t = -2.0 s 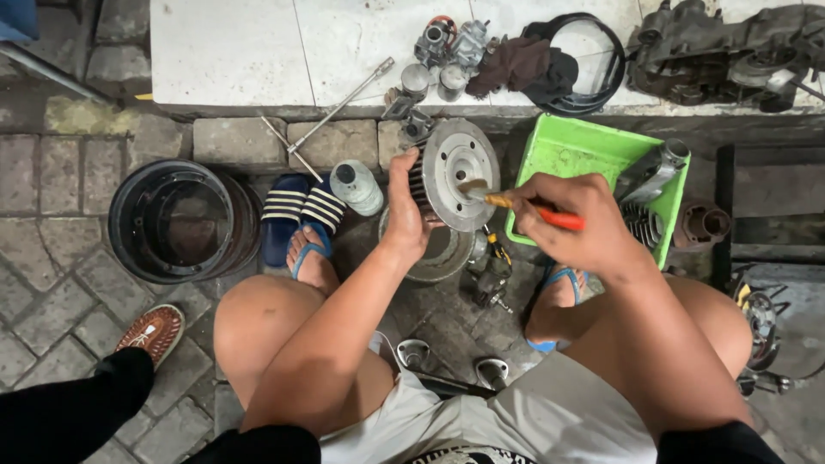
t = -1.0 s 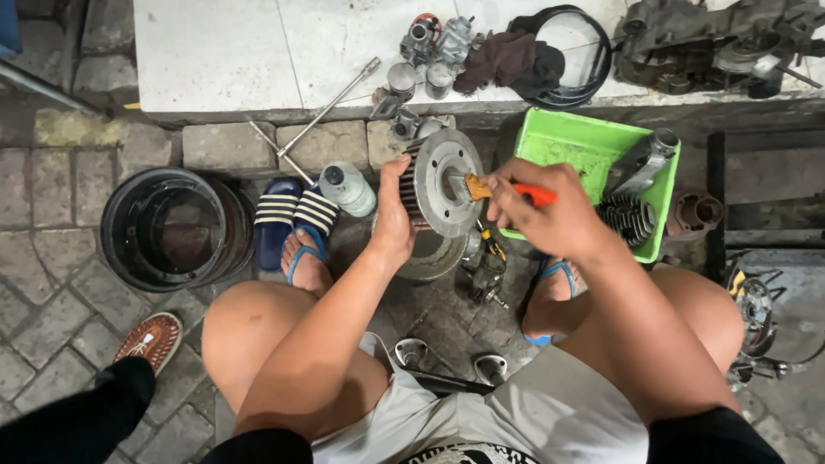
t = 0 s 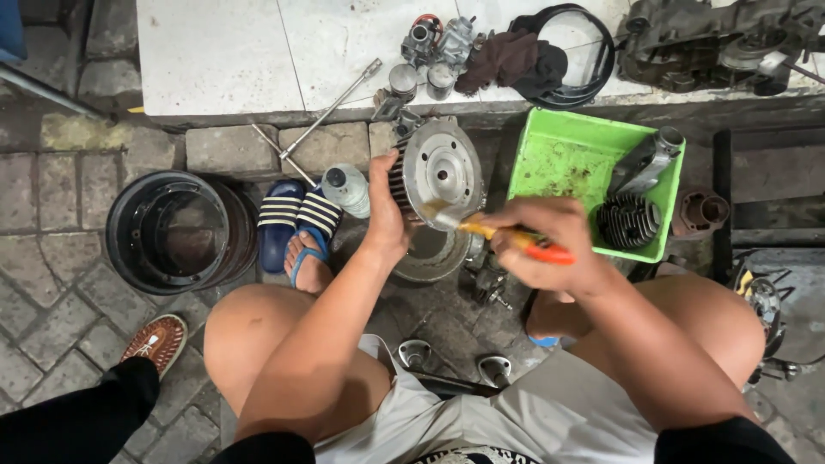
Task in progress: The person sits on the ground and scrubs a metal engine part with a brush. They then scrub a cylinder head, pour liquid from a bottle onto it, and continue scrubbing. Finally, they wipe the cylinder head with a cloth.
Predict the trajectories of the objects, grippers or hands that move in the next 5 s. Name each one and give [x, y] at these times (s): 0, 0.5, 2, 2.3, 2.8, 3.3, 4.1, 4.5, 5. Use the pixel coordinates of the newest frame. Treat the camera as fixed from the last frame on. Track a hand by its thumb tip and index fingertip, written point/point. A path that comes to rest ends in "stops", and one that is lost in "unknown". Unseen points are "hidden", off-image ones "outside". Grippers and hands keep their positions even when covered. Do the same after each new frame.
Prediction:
finned metal cylinder head: [436, 174] [430, 166] [441, 173] [437, 175] [468, 186] [481, 192] [468, 227] [433, 208] [411, 199]
orange-handled paintbrush: [496, 233] [520, 206] [504, 229] [527, 177] [518, 180] [548, 191] [529, 199] [499, 187] [475, 202]
left hand: [391, 139]/[416, 157] [382, 137]/[407, 155] [401, 144]/[426, 161] [403, 161]/[422, 171] [450, 192]/[429, 181] [455, 208]/[444, 173] [443, 197]/[437, 197] [439, 179]/[419, 175] [413, 169]/[400, 178]
right hand: [492, 237]/[485, 228] [516, 206]/[504, 204] [504, 231]/[482, 220] [523, 179]/[507, 184] [467, 201]/[511, 175] [520, 168]/[527, 179] [493, 199]/[494, 202] [481, 181]/[487, 177] [473, 197]/[464, 197]

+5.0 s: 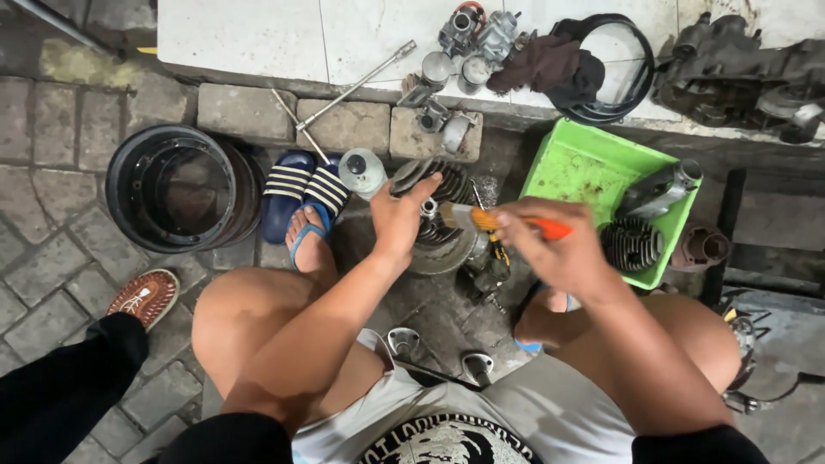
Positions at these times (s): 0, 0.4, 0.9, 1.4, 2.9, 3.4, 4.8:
finned metal cylinder head: [436, 201] [434, 197] [434, 195] [437, 195] [454, 207] [461, 218] [447, 207]
orange-handled paintbrush: [505, 222] [485, 222] [477, 224] [473, 239] [494, 232] [497, 224] [519, 218]
left hand: [443, 173]/[426, 177] [447, 165]/[425, 164] [451, 166]/[432, 162] [455, 165]/[435, 160] [453, 168]/[442, 173] [436, 172]/[446, 185] [448, 213]/[441, 177]
right hand: [505, 217]/[495, 214] [478, 218]/[473, 219] [469, 222]/[457, 224] [464, 237]/[456, 237] [491, 225]/[479, 236] [492, 218]/[477, 221] [522, 211]/[508, 219]

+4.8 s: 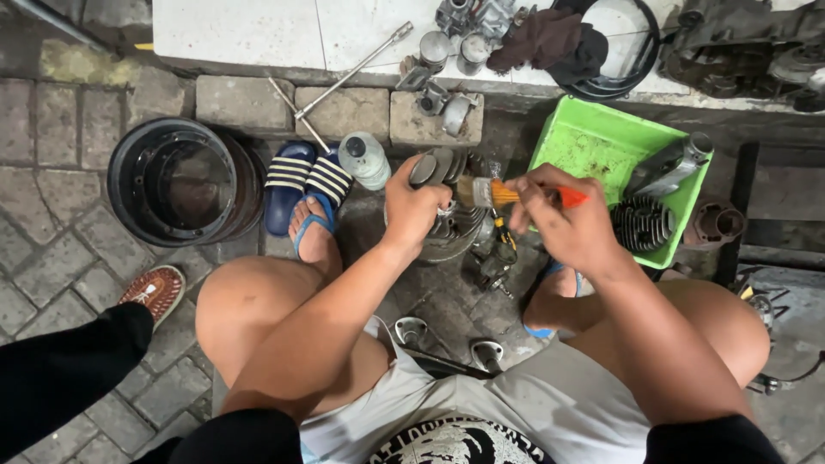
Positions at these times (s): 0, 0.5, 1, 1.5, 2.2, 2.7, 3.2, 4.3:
finned metal cylinder head: [447, 191] [453, 185] [459, 189] [451, 179] [430, 173] [437, 177] [431, 174] [426, 196]
orange-handled paintbrush: [521, 193] [537, 176] [559, 178] [517, 225] [521, 213] [536, 202] [536, 231] [484, 230]
left hand: [449, 197]/[440, 161] [444, 201]/[441, 155] [457, 200]/[456, 153] [442, 193]/[432, 158] [420, 181]/[405, 153] [416, 187]/[406, 157] [403, 180]/[397, 164] [429, 198]/[401, 174]
right hand: [524, 186]/[510, 195] [534, 172]/[521, 171] [557, 176]/[548, 176] [514, 230]/[510, 219] [514, 210]/[508, 211] [522, 198]/[522, 202] [527, 226]/[526, 234] [479, 238]/[474, 232]

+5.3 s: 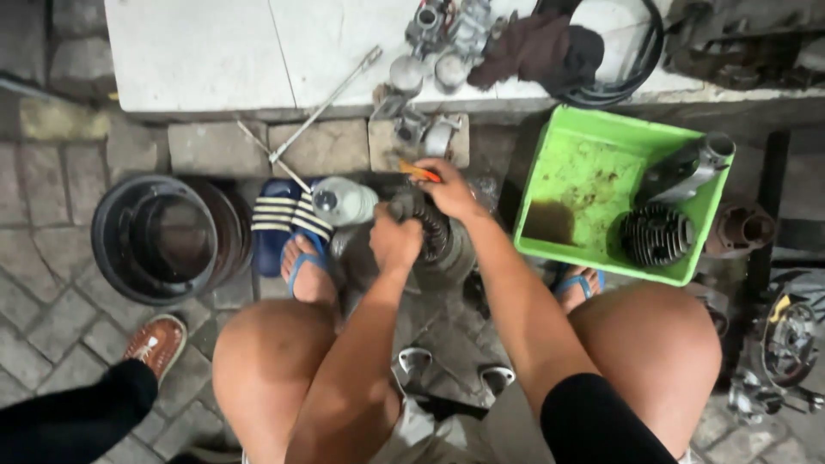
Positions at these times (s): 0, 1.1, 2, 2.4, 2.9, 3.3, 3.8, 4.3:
finned metal cylinder head: [420, 223] [459, 158] [459, 155] [451, 187] [433, 201] [429, 191] [399, 194] [384, 198]
orange-handled paintbrush: [415, 170] [341, 108] stops
dark brown cloth: [522, 52] [521, 35] [399, 284] [431, 345] [536, 238] [424, 277] [407, 242] [377, 240]
left hand: [409, 223]/[387, 208] [451, 168]/[426, 148] [434, 180]/[413, 161] [435, 202]/[396, 185] [418, 214]/[392, 186] [427, 200]/[409, 182] [387, 197]/[356, 160] [376, 199]/[361, 179]
right hand: [416, 184]/[415, 164] [502, 103]/[498, 69] [441, 262]/[437, 217] [474, 298]/[479, 274] [597, 192]/[623, 156] [448, 282]/[438, 234] [436, 284]/[421, 217] [430, 266]/[395, 217]

